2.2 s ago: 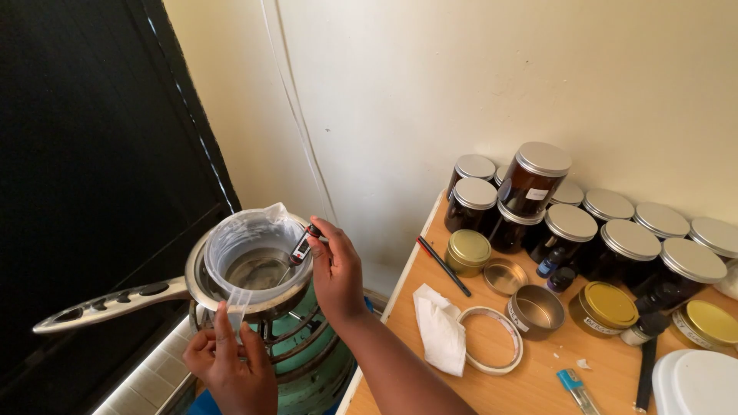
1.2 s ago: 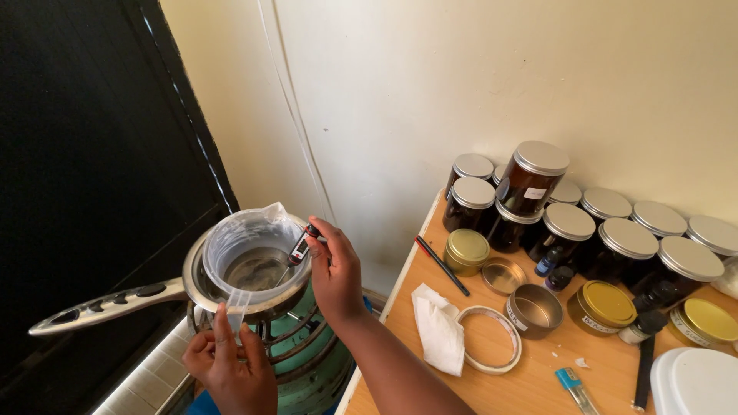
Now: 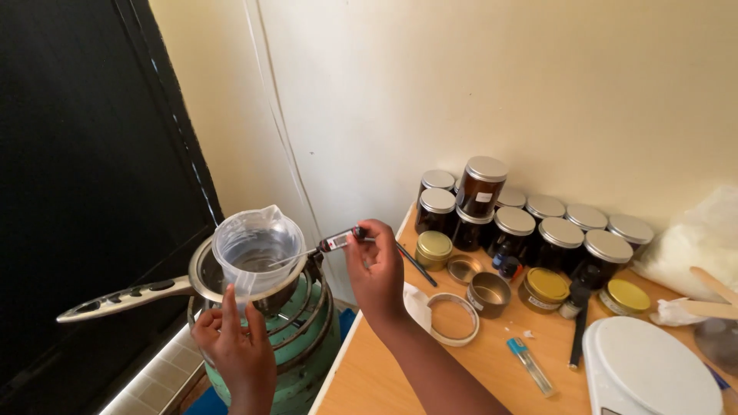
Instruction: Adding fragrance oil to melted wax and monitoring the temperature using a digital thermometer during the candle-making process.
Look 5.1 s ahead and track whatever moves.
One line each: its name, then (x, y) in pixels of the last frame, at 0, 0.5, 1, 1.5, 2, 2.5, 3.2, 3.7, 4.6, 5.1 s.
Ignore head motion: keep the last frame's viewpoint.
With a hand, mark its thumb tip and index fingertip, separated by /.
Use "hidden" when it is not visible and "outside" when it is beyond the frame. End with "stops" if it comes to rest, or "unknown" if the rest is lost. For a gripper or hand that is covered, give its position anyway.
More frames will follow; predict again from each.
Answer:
digital probe thermometer: (336, 241) (433, 252) (481, 268) (504, 279) (499, 300) (485, 310) (477, 316) (493, 317) (517, 331) (517, 331)
white paper towel: (417, 307) (417, 307) (417, 307) (417, 307) (417, 307) (417, 307) (417, 307) (417, 307) (394, 314) (419, 396)
left hand: (250, 310)/(229, 288) (255, 304)/(233, 282) (253, 305)/(231, 284) (254, 306)/(232, 286) (250, 306)/(229, 286) (250, 307)/(228, 285) (251, 306)/(229, 286) (253, 304)/(231, 284) (250, 300)/(228, 281) (253, 288)/(229, 268)
right hand: (349, 241)/(358, 228) (449, 252)/(450, 252) (491, 261)/(501, 254) (514, 269)/(522, 266) (503, 301)/(515, 297) (493, 321)/(501, 310) (485, 321)/(491, 313) (490, 330)/(495, 324) (438, 351)/(441, 350) (441, 412)/(455, 400)

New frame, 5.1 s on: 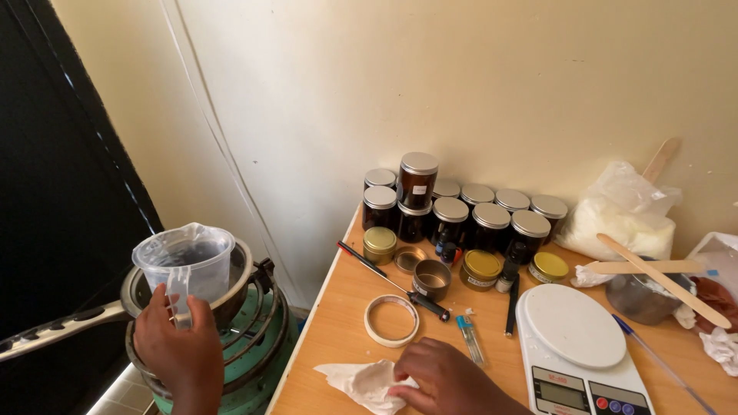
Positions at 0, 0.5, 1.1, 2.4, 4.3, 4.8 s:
clear plastic measuring jug: (187, 265) (193, 264) (182, 265) (348, 219) hidden hidden
white paper towel: (367, 384) (381, 367) (416, 368) (453, 346) hidden hidden
roll of white tape: (392, 320) (392, 320) (392, 320) (392, 320) (406, 309) (364, 293)
left hand: (188, 302)/(160, 285) (177, 294)/(162, 285) (156, 286)/(142, 284) (285, 224)/(279, 225) (417, 330)/(410, 321) (358, 309)/(361, 311)
right hand: (388, 395)/(400, 382) (402, 359)/(405, 367) (447, 362)/(441, 341) (494, 328)/(483, 325) unknown

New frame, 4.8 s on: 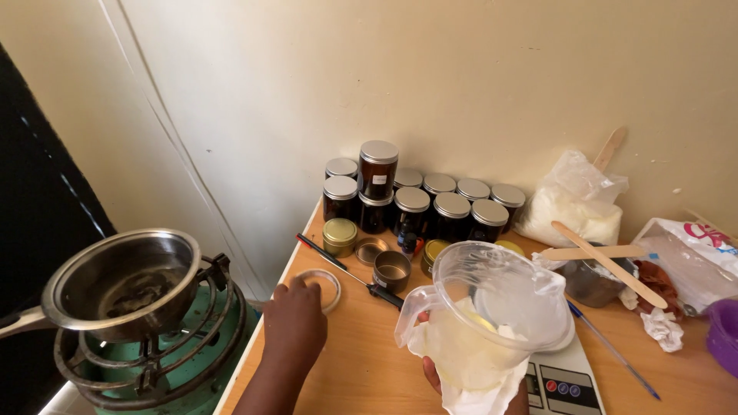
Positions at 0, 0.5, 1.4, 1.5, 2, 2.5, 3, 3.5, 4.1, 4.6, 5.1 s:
clear plastic measuring jug: hidden (431, 325) (369, 315) (371, 318) (382, 316) (393, 328) (395, 326) (394, 326) (390, 328) (383, 334) (372, 337)
white paper towel: hidden hidden (352, 397) (354, 397) (381, 385) (387, 378) (389, 377) (385, 374) (384, 377) (381, 384) (374, 386)
left hand: (310, 308)/(313, 310) (357, 283)/(369, 313) (296, 262)/(304, 288) (299, 266)/(308, 290) (308, 267)/(317, 296) (324, 273)/(328, 306) (321, 274)/(333, 309) (311, 271)/(337, 300) (262, 265)/(295, 273) (297, 277)/(319, 286) (291, 270)/(309, 298)

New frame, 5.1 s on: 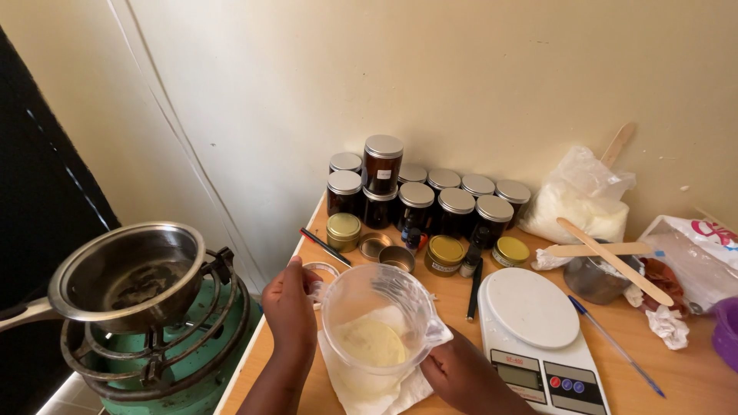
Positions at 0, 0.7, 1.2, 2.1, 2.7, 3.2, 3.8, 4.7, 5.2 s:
open labelled metal tin: (395, 259) (393, 258) (417, 265) (534, 292) stops
left hand: (296, 261)/(315, 288) (285, 265)/(300, 291) (284, 266)/(297, 294) (297, 269)/(310, 296) stops
right hand: (424, 354)/(439, 365) (405, 276)/(401, 261) (439, 270)/(437, 266) (567, 300)/(556, 300) (529, 303)/(529, 261) (596, 330)/(582, 319) (567, 407)/(570, 414) (582, 255)/(559, 241) (582, 249)/(558, 241)

